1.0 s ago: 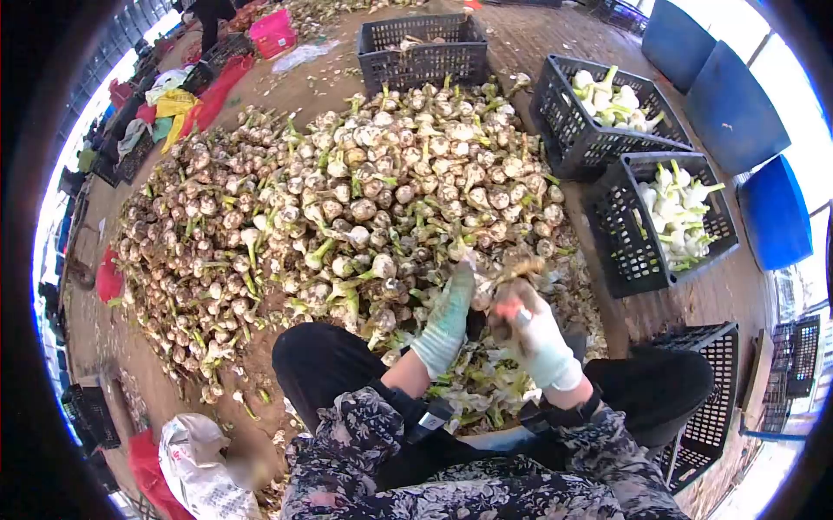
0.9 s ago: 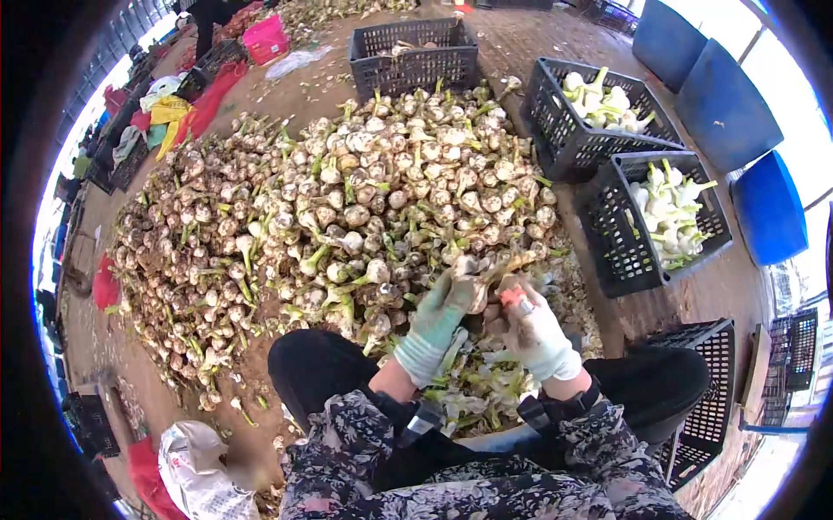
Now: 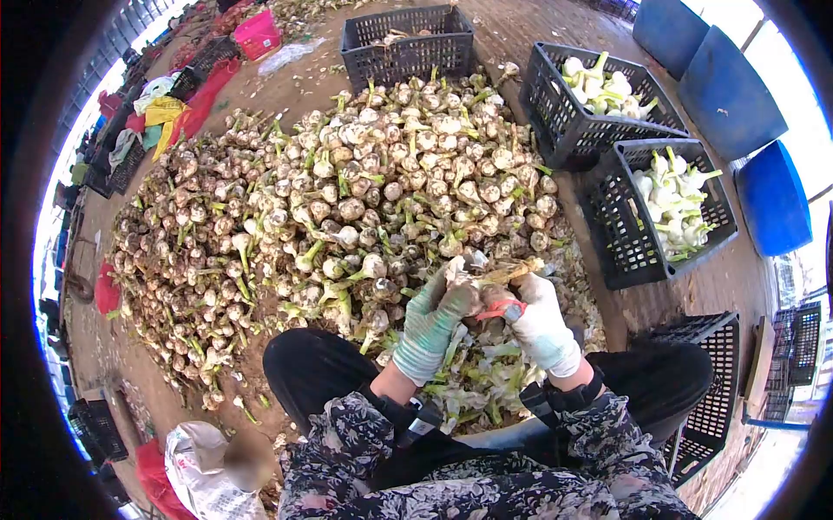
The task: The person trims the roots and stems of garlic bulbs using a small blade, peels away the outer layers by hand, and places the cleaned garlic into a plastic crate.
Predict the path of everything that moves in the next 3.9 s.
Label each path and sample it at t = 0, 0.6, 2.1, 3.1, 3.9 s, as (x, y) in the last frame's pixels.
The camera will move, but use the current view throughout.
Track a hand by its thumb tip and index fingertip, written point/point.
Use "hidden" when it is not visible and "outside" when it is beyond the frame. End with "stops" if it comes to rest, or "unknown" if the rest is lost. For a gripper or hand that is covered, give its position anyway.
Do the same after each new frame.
small red-handled knife: (497, 311) (512, 317) (540, 309) (515, 324) (472, 331)
garlic bulb with yellow-green stem: (466, 286) (479, 305) (481, 308) (481, 303) (446, 303)
left hand: (467, 294)/(462, 267) (472, 301)/(483, 284) (498, 340)/(486, 281) (495, 328)/(480, 274) (441, 284)/(445, 266)
right hand: (489, 298)/(486, 276) (509, 315)/(494, 289) (524, 317)/(524, 315) (511, 312)/(516, 294) (469, 323)/(479, 300)

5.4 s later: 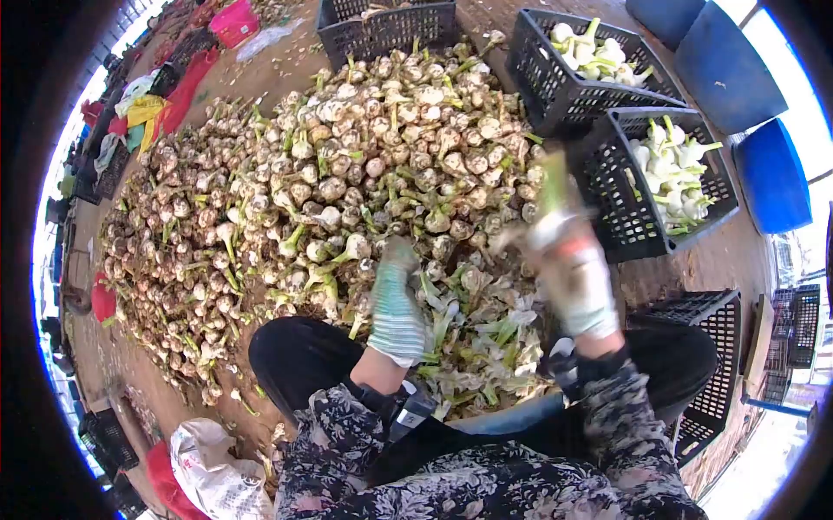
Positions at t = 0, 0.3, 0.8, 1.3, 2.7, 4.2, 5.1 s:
small red-handled knife: (562, 247) (485, 258) (491, 268) (431, 324) (470, 294) (516, 278) (512, 290)
garlic bulb with green stem: hidden hidden (434, 266) (345, 285) (432, 279) (447, 299) (462, 302)
left hand: (404, 247)/(415, 243) (410, 251)/(414, 245) (428, 261)/(423, 251) (327, 261)/(325, 252) (456, 311)/(422, 250) (474, 330)/(463, 274) (478, 331)/(469, 268)
right hand: (556, 248)/(544, 218) (478, 256)/(495, 247) (488, 269)/(486, 244) (427, 324)/(427, 291) (465, 287)/(463, 267) (516, 274)/(511, 261) (509, 286)/(506, 275)

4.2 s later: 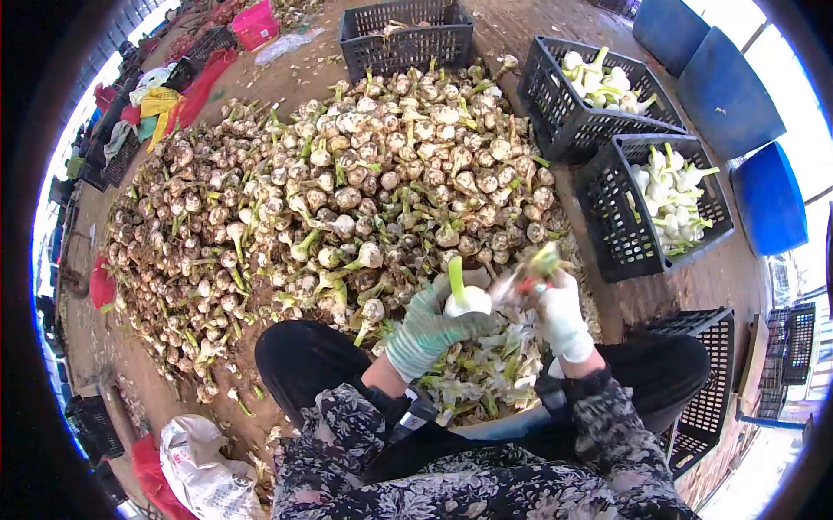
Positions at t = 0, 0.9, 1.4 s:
small red-handled knife: (526, 287) (522, 298) (507, 325)
right hand: (526, 284)/(522, 271) (520, 294)/(516, 285) (506, 316)/(513, 306)

